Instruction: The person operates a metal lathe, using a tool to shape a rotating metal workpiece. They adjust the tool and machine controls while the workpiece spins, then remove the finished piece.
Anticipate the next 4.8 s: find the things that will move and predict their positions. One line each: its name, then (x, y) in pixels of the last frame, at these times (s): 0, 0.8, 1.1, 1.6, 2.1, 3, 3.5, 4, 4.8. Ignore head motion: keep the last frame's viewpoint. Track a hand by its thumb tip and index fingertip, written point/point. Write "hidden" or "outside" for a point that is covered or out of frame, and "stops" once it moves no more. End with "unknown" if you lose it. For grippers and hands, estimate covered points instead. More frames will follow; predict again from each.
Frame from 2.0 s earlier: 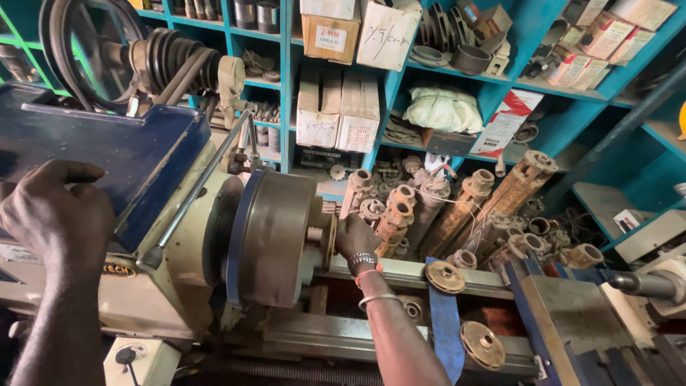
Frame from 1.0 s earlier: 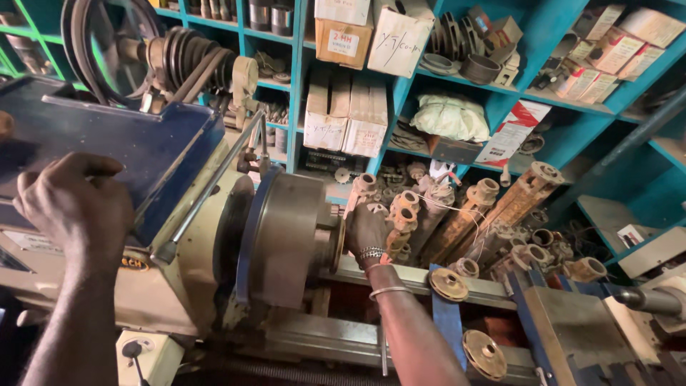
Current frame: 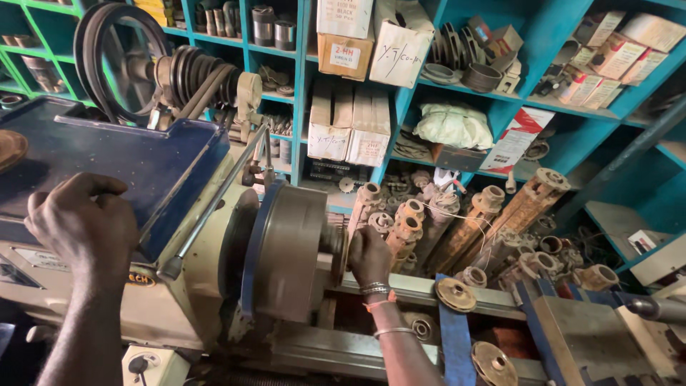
T-handle steel chuck key: (386, 345) (386, 345) (386, 345) (386, 337) (394, 339) (411, 319) (418, 329) (434, 356) hidden
left hand: (99, 211)/(120, 197) (99, 220)/(121, 195) (98, 212)/(124, 201) (104, 206)/(125, 193) (111, 190)/(111, 187) outside/(107, 364) outside/(140, 358) outside/(119, 352) (163, 383)/(116, 357)
right hand: (355, 232)/(357, 231) (357, 231)/(359, 233) (372, 229)/(376, 231) (381, 323)/(396, 315) (390, 315)/(396, 329) (405, 293)/(415, 290) (404, 317)/(415, 320) (378, 291)/(384, 243) (380, 282)/(407, 258)

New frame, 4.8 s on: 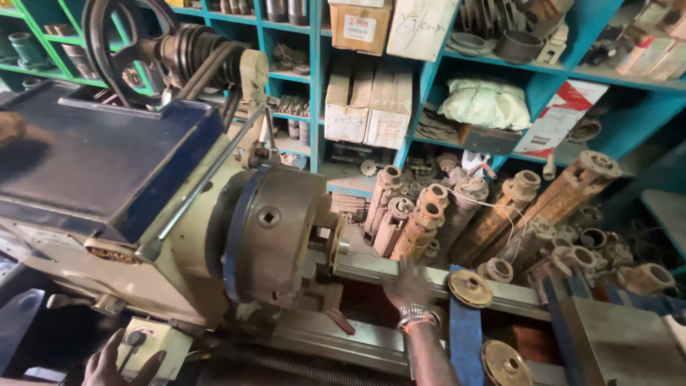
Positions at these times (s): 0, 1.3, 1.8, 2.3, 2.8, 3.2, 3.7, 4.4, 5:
T-handle steel chuck key: hidden (200, 226) (196, 228) (266, 173) (269, 165) (263, 166) (280, 161) stops
round brass impeller: (336, 243) (336, 243) (336, 243) (336, 243) (336, 243) (354, 234) (384, 252) (398, 348) (402, 354)
left hand: (163, 356)/(123, 329) (148, 372)/(108, 340) (183, 257)/(163, 208) (242, 174)/(203, 184) (246, 182)/(212, 203) (235, 188)/(207, 191) (398, 286)/(355, 224) (324, 294)/(281, 212) (285, 235)/(260, 186)
right hand: (377, 275)/(409, 251) (224, 228)/(223, 216) (243, 233)/(252, 202) (286, 188)/(326, 170) (282, 175)/(315, 145) (322, 257)/(346, 183) (372, 310)/(390, 241) (399, 376)/(400, 313) (458, 302)/(473, 266)

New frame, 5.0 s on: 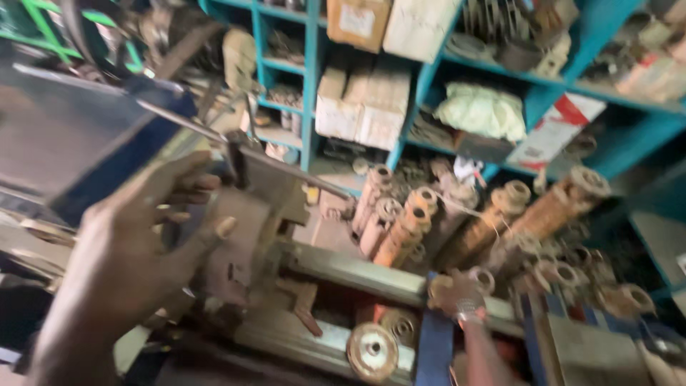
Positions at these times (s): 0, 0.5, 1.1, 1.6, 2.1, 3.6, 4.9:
T-handle steel chuck key: (234, 146) (215, 144) (249, 153) (250, 149) (234, 148) (222, 146) (305, 336)
round brass impeller: (445, 289) (317, 241) (301, 247) (298, 246) (303, 240) stops
left hand: (223, 223)/(200, 168) (198, 155)/(197, 121) (247, 105)/(194, 60) (325, 158)/(304, 107) (315, 158)/(297, 140) (132, 134)/(138, 129) (301, 336)/(317, 299)
right hand: (429, 301)/(449, 266) (298, 270)/(328, 205) (277, 276)/(308, 216) (271, 275)/(304, 211) (277, 276)/(308, 213) (247, 153)/(282, 143) (352, 368)/(357, 329)

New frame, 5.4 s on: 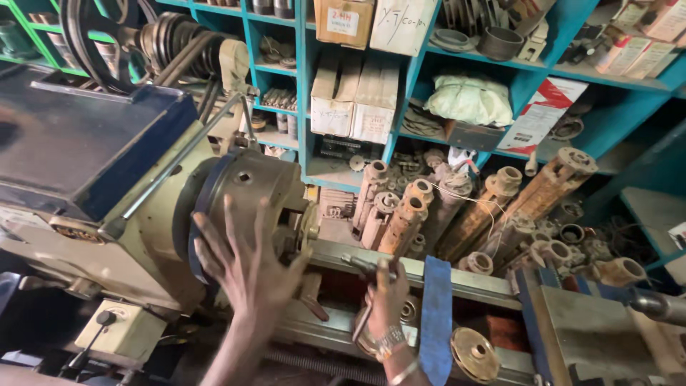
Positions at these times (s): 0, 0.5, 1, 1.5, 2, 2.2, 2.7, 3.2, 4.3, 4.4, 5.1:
T-handle steel chuck key: (375, 277) (350, 233) (321, 189) (70, 185) (131, 150) (109, 153) (81, 141) (109, 106) (415, 314) (416, 312) (392, 311)
round steel lathe chuck: (252, 214) (252, 214) (258, 219) (224, 245) (220, 238) (220, 238) (220, 238) (220, 238) (256, 219) (256, 218) (248, 216)
left hand: (309, 258)/(267, 205) (311, 243)/(258, 194) (306, 248)/(252, 201) (155, 289)/(131, 259) (205, 157)/(208, 129) (194, 145)/(187, 139) (198, 150)/(200, 134) (173, 156)/(151, 91) (271, 209)/(248, 174) (271, 209)/(249, 174) (265, 215)/(246, 178)
right hand: (382, 265)/(382, 265) (364, 220)/(364, 222) (327, 190)/(337, 188) (208, 167)/(206, 150) (249, 152)/(265, 132) (256, 155)/(292, 160) (236, 160)/(287, 169) (225, 108)/(248, 102) (407, 302)/(417, 309) (406, 298)/(416, 304) (395, 292)/(403, 291)

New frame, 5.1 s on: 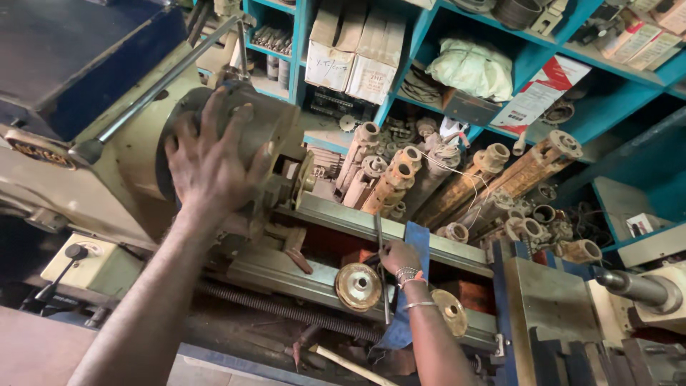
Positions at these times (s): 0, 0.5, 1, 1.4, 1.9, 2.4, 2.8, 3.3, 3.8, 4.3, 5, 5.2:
small reddish-brown sandpaper strip: (299, 259) (302, 261) (337, 210) (326, 191) (319, 190) (316, 192) (317, 186) (315, 187) (316, 187) (319, 188) (323, 190) (318, 184)
black switch lever: (70, 261) (70, 257) (71, 254) (81, 261) (82, 268) stops
left hand: (261, 155)/(243, 112) (173, 163)/(120, 103) (131, 270)/(65, 232) (132, 268)/(65, 250) (44, 94)/outside (56, 62)/(25, 44) (54, 67)/(35, 45) (50, 66)/(23, 38) (57, 68)/(27, 39) (63, 69)/(25, 33) (44, 82)/(27, 54) (46, 86)/(35, 58)
right hand: (380, 249)/(387, 248) (295, 257)/(300, 245) (338, 213)/(329, 209) (330, 197)/(333, 191) (326, 194)/(328, 193) (317, 191)/(321, 196) (316, 187)/(323, 193) (315, 189)/(325, 194) (313, 187)/(323, 192) (290, 276)/(296, 271) (326, 193)/(327, 190) (317, 185)/(324, 186)

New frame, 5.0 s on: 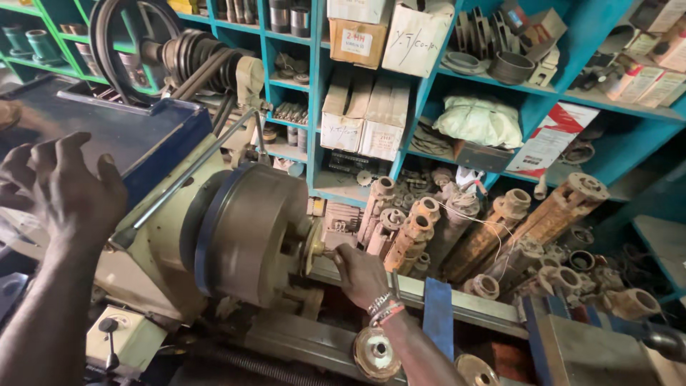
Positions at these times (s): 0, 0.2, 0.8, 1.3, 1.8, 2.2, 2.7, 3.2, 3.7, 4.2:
right hand: (335, 257)/(336, 253) (327, 249)/(334, 250) (329, 249)/(334, 256) (325, 252)/(332, 255) (330, 251)/(334, 255) (329, 242)/(330, 258) (333, 253)/(337, 265) (330, 248)/(332, 267) stops

